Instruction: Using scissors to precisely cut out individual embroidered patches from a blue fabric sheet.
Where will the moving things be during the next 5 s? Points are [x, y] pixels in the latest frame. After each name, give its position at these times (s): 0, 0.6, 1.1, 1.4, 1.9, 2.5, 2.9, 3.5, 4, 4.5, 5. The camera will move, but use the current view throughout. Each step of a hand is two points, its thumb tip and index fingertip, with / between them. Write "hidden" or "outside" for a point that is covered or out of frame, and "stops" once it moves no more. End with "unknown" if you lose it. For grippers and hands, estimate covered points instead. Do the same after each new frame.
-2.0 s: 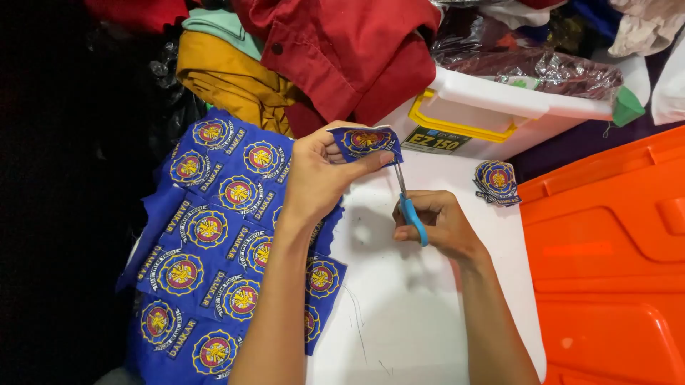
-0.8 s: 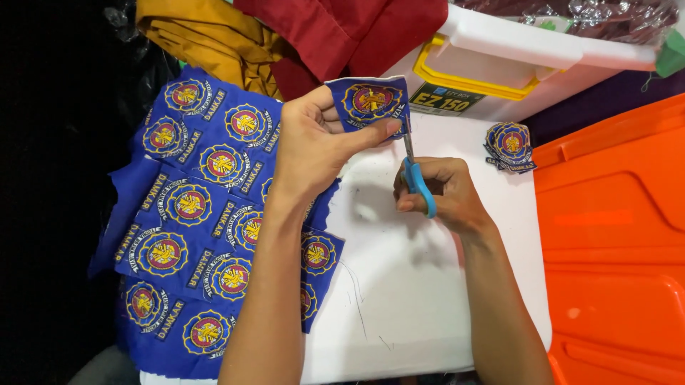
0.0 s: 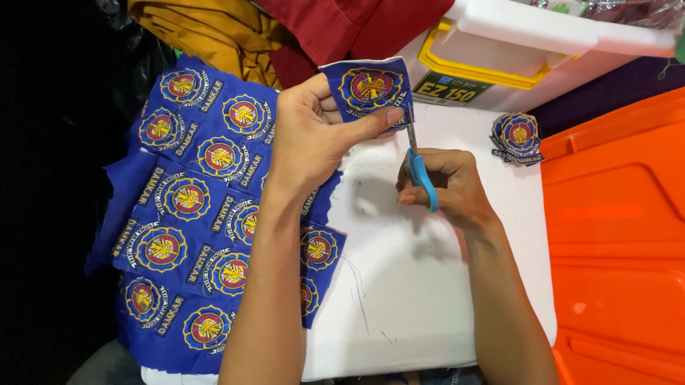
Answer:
rectangular blue embroidered patch: [368, 92] [369, 93] [367, 92] [368, 94] [370, 96] [368, 100] [366, 97] [367, 99] [368, 103] [367, 99] [384, 89]
left hand: [399, 118]/[386, 82] [399, 120]/[387, 88] [397, 119]/[386, 89] [400, 123]/[388, 88] [399, 124]/[387, 95] [402, 128]/[385, 98] [402, 124]/[383, 96] [402, 129]/[385, 100] [404, 133]/[387, 102] [402, 130]/[385, 96] [392, 98]/[377, 67]

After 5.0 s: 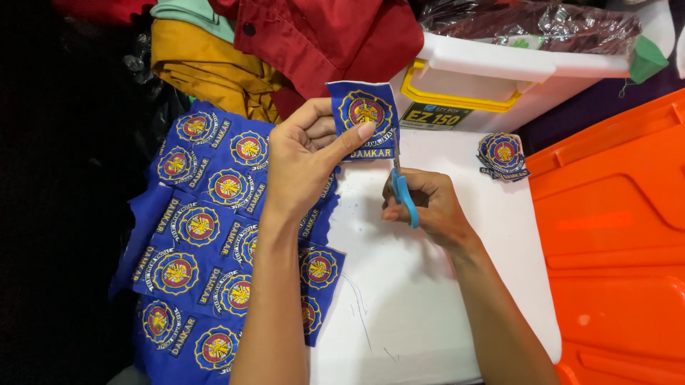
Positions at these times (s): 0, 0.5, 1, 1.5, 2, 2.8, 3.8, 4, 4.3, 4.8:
blue-handled scissors: [399, 182] [403, 189] [400, 196] [401, 199] [398, 207] [392, 208] [388, 207] stops
rectangular blue embroidered patch: [365, 121] [372, 133] [375, 129] [380, 132] [380, 144] [378, 149] stops
left hand: [372, 128]/[359, 103] [377, 135]/[372, 122] [377, 138]/[322, 100] [368, 167]/[382, 126] [358, 181]/[384, 139] [360, 184]/[383, 139] [354, 183]/[379, 139] stops
right hand: [375, 213]/[390, 211] [385, 225]/[397, 220] [392, 235]/[401, 221] [396, 238]/[403, 227] [395, 249]/[406, 233] [390, 250]/[419, 235] [387, 249]/[411, 238] stops

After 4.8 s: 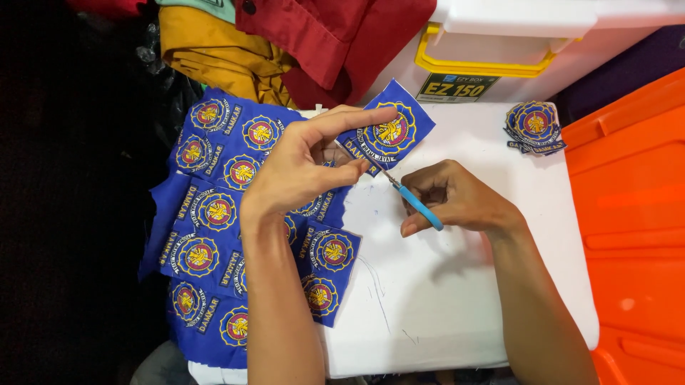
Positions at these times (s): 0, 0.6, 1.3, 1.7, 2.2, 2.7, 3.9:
blue-handled scissors: [401, 188] [401, 189] [399, 188] [400, 189] [437, 194] [409, 197] [407, 194]
rectangular blue embroidered patch: [385, 128] [385, 128] [383, 126] [382, 124] [370, 122] [379, 135] [397, 144]
left hand: [364, 168]/[389, 117] [366, 167]/[387, 116] [366, 167]/[385, 115] [363, 164]/[384, 113] [364, 137]/[375, 111] [361, 145]/[377, 126] [381, 144]/[386, 124]
right hand: [401, 232]/[427, 219] [398, 232]/[429, 221] [396, 230]/[429, 220] [398, 233]/[426, 216] [440, 239]/[470, 211] [407, 238]/[444, 212] [403, 234]/[439, 211]

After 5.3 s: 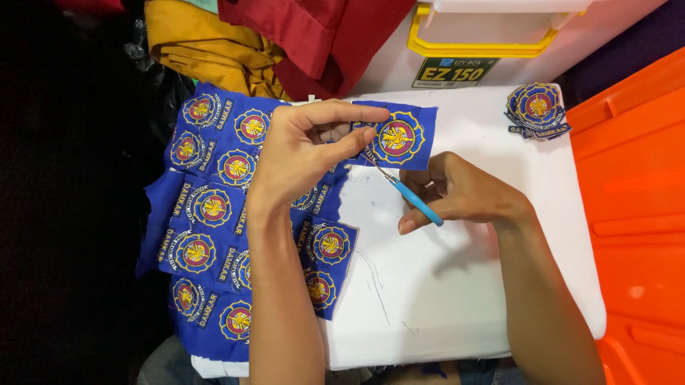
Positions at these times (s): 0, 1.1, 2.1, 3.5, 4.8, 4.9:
left hand: [376, 132]/[382, 116] [371, 132]/[379, 113] [362, 125]/[374, 110] [367, 129]/[378, 114] [371, 132]/[379, 113] [373, 133]/[381, 114]

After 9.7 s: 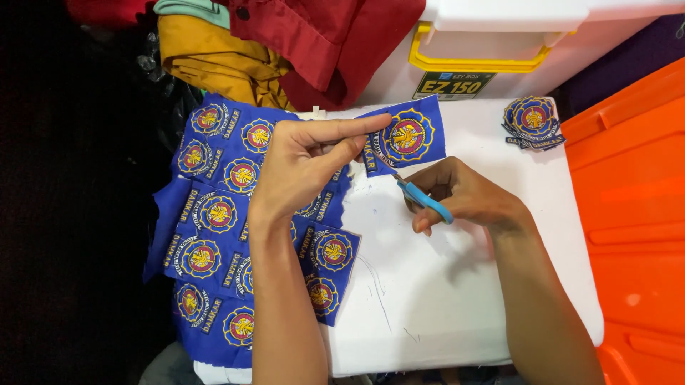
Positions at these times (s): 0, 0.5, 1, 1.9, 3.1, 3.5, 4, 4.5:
blue-handled scissors: [409, 187] [409, 188] [407, 190] [407, 188] [406, 186] [409, 187] [405, 186] [408, 171]
rectangular blue embroidered patch: [402, 136] [400, 138] [401, 144] [400, 141] [402, 140] [402, 132] [377, 90] [384, 87]
left hand: [365, 137]/[382, 118] [358, 142]/[380, 121] [365, 145]/[385, 128] [361, 145]/[383, 123] [366, 144]/[384, 123] [370, 141]/[383, 117] [355, 116]/[355, 80] [370, 122]/[365, 81]
right hand: [413, 227]/[426, 219] [414, 231]/[430, 218] [413, 230]/[429, 221] [411, 226]/[428, 222] [410, 225]/[426, 221] [416, 227]/[415, 213] [406, 227]/[425, 214] [401, 209]/[415, 206]

